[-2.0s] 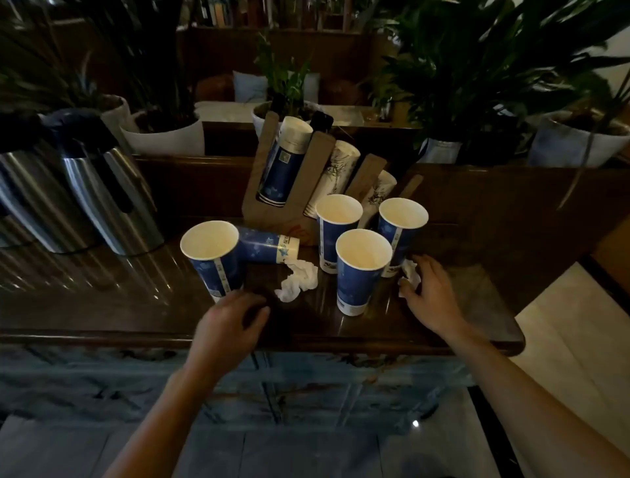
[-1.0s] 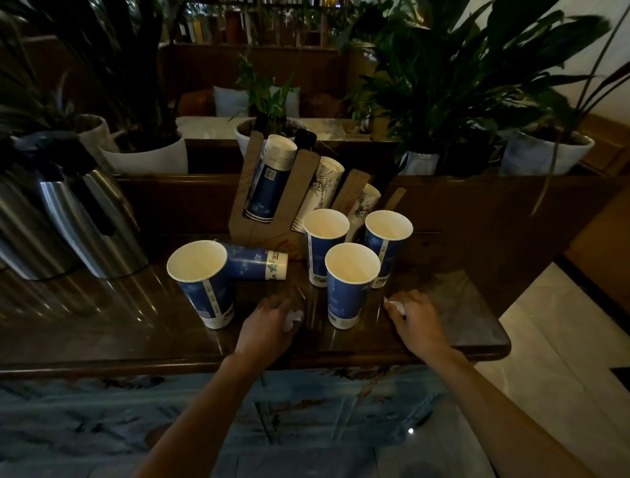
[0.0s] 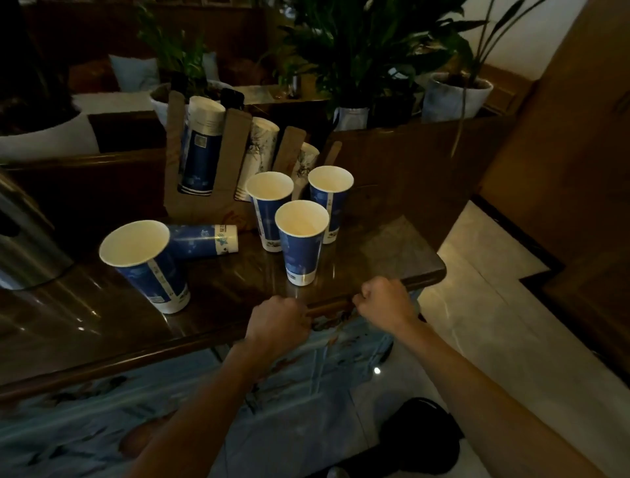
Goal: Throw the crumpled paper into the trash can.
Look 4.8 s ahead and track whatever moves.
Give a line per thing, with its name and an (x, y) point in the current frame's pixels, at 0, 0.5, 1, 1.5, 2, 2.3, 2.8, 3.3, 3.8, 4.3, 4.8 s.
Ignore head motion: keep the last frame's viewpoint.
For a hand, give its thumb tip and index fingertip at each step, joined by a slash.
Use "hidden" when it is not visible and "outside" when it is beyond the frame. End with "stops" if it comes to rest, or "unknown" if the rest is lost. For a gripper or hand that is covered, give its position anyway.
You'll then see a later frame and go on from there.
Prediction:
left hand: (309, 315)/(299, 322) (359, 356)/(357, 349) (447, 389)/(443, 379) (474, 400)/(467, 394) (438, 417)/(432, 415) (421, 430)/(417, 425) (424, 442)/(420, 434) (432, 449)/(432, 443) (422, 431)/(424, 428) (411, 406)/(420, 399) (408, 409)/(423, 395)
right hand: (357, 296)/(375, 309) (411, 368)/(427, 386) (507, 431)/(519, 452) (501, 446)/(503, 456) (463, 448)/(463, 461) (457, 454)/(460, 461) (462, 459)/(460, 461) (461, 460)/(460, 461) (458, 458)/(462, 458) (436, 446)/(433, 448) (426, 434)/(430, 437)

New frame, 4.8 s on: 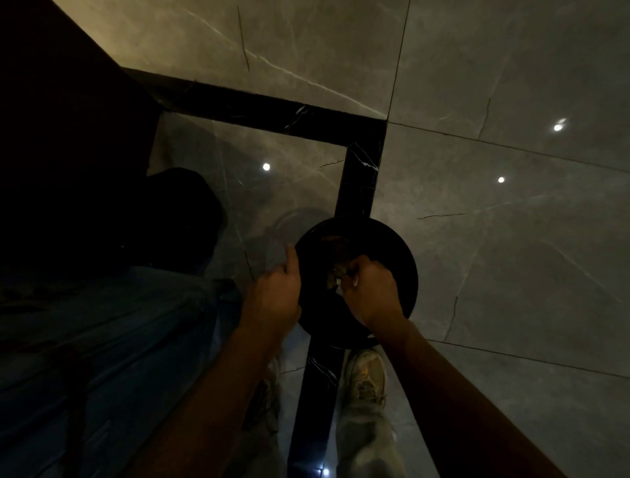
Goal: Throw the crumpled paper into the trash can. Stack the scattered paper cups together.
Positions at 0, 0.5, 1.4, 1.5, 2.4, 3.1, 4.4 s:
crumpled white paper: (337, 279) (326, 286) (326, 286) (326, 286) hidden hidden hidden
left hand: (294, 285)/(289, 236) (293, 283)/(290, 236) (305, 365)/(295, 338) (299, 395)/(284, 375) unknown
right hand: (346, 276)/(352, 268) (337, 279)/(352, 261) (352, 358)/(358, 291) (359, 388)/(362, 301) unknown

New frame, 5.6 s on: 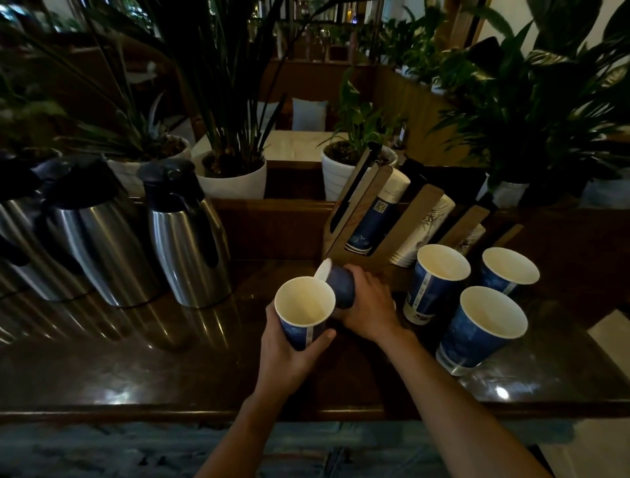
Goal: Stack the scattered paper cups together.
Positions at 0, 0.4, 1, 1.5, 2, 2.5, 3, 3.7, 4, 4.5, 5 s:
blue paper cup: (304, 314) (304, 313) (321, 310) (318, 317) (317, 320) (322, 316) (312, 325) (309, 330) (309, 333) (315, 332) (315, 335)
blue paper cup: (338, 284) (375, 245) (346, 234) (335, 261) (328, 279) (324, 287) hidden hidden hidden hidden hidden
left hand: (334, 331)/(292, 289) (333, 335)/(289, 290) (347, 324)/(313, 276) (343, 322)/(312, 274) (342, 321)/(312, 273) (343, 324)/(312, 279) (338, 320)/(322, 287) (337, 324)/(325, 282) (339, 323)/(325, 292) (342, 328)/(326, 294) (341, 328)/(322, 293)
right hand: (323, 313)/(342, 268) (348, 254)/(378, 218) (323, 245)/(344, 211) (311, 284)/(329, 246) (309, 316)/(318, 267) (312, 266)/(319, 232) (276, 290)/(277, 276) (284, 289)/(286, 289) (287, 295)/(283, 280) (284, 292)/(283, 282) (281, 288)/(287, 280)

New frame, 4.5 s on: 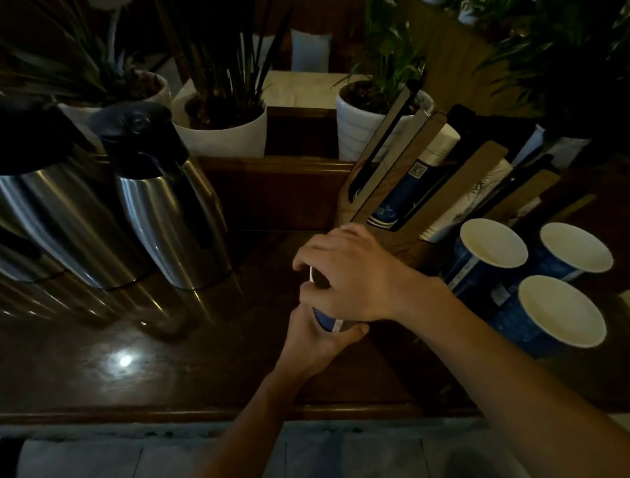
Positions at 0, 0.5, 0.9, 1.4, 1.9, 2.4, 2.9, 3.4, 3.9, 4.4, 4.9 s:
blue paper cup: (331, 320) (329, 321) (331, 316) (373, 328) (423, 330) (422, 329) (421, 330) (424, 332) (425, 333) (429, 335) (429, 339)
blue paper cup: hidden hidden hidden (369, 288) (431, 297) (431, 294) (431, 295) (433, 297) (435, 298) (436, 309) (436, 319)
blue paper cup: (546, 319) (546, 319) (546, 319) (546, 319) (546, 319) (535, 338) (545, 342) (533, 341) (619, 312) (570, 261) (473, 300)
left hand: (365, 320)/(346, 280) (363, 319)/(339, 276) (368, 321)/(333, 274) (412, 354)/(371, 288) (459, 366)/(410, 293) (457, 366)/(413, 295) (458, 366)/(414, 295) (462, 371)/(415, 299) (459, 369)/(412, 296) (464, 371)/(425, 302) (473, 376)/(423, 300)
right hand: (298, 286)/(295, 268) (294, 281)/(299, 267) (304, 266)/(307, 267) (377, 278)/(369, 257) (550, 275)/(552, 234) (525, 339)/(516, 268) (532, 329)/(539, 258) (518, 329)/(524, 280) (621, 269)/(616, 209) (564, 179)/(555, 142) (445, 248)/(461, 220)

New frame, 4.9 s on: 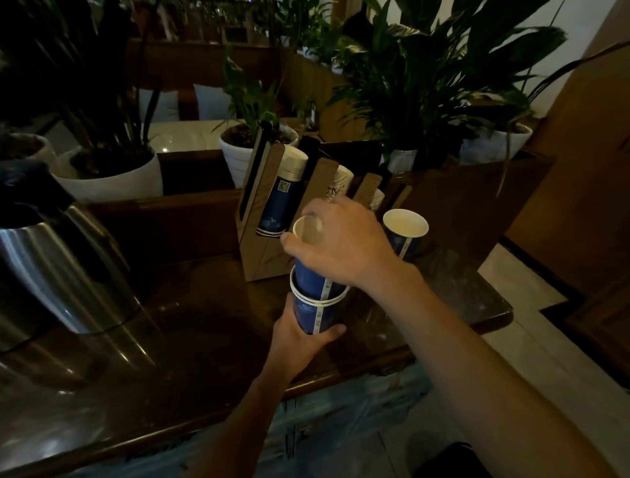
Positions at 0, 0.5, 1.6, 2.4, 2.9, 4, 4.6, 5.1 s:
blue paper cup: (317, 314) (312, 320) (306, 316) (313, 313) (314, 319) (308, 318) (304, 320) (316, 307)
blue paper cup: (316, 266) (305, 274) (295, 285) (299, 277) (299, 288) (297, 289) (300, 287) (313, 274)
left hand: (348, 331)/(310, 286) (346, 328)/(310, 284) (342, 323)/(312, 283) (340, 321)/(314, 281) (340, 324)/(314, 289) (339, 321)/(308, 283) (337, 312)/(311, 285) (346, 322)/(307, 287)
right hand: (282, 231)/(302, 213) (282, 269)/(300, 250) (287, 279)/(279, 267) (270, 276)/(276, 277) (279, 278)/(270, 265) (299, 281)/(280, 269) (298, 282)/(291, 262) (352, 212)/(342, 201)

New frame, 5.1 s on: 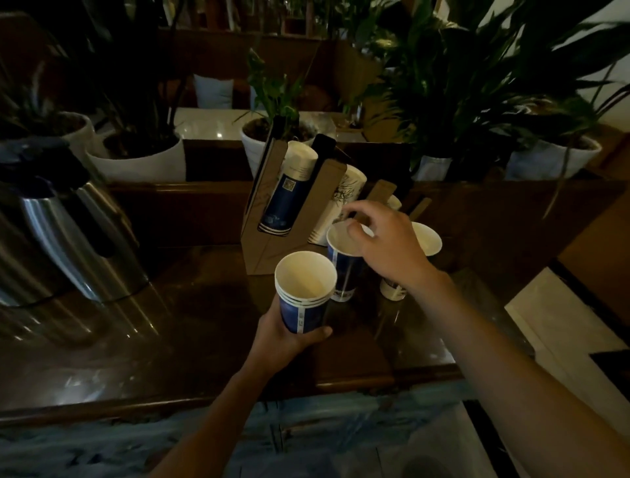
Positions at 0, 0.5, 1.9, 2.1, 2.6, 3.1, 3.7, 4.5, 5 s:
blue paper cup: (303, 312) (296, 297) (308, 297) (307, 298) (305, 298) (303, 300) (301, 302) stops
blue paper cup: (304, 299) (300, 285) (312, 283) (310, 284) (308, 286) hidden hidden hidden hidden
blue paper cup: (346, 259) (344, 256) (336, 191) (321, 217) (305, 246) (303, 259) (302, 263) (300, 271) (290, 272)
left hand: (329, 334)/(300, 290) (317, 319)/(295, 271) (327, 316)/(305, 272) (328, 315)/(305, 271) (329, 313)/(305, 267) (328, 311)/(307, 270) stops
right hand: (349, 219)/(343, 206) (322, 232)/(345, 206) (323, 136)/(326, 119) (300, 173)/(303, 153) (277, 231)/(280, 208) (276, 255)/(280, 230) (276, 262)/(279, 236) (275, 256)/(269, 246) (275, 260)/(271, 253)

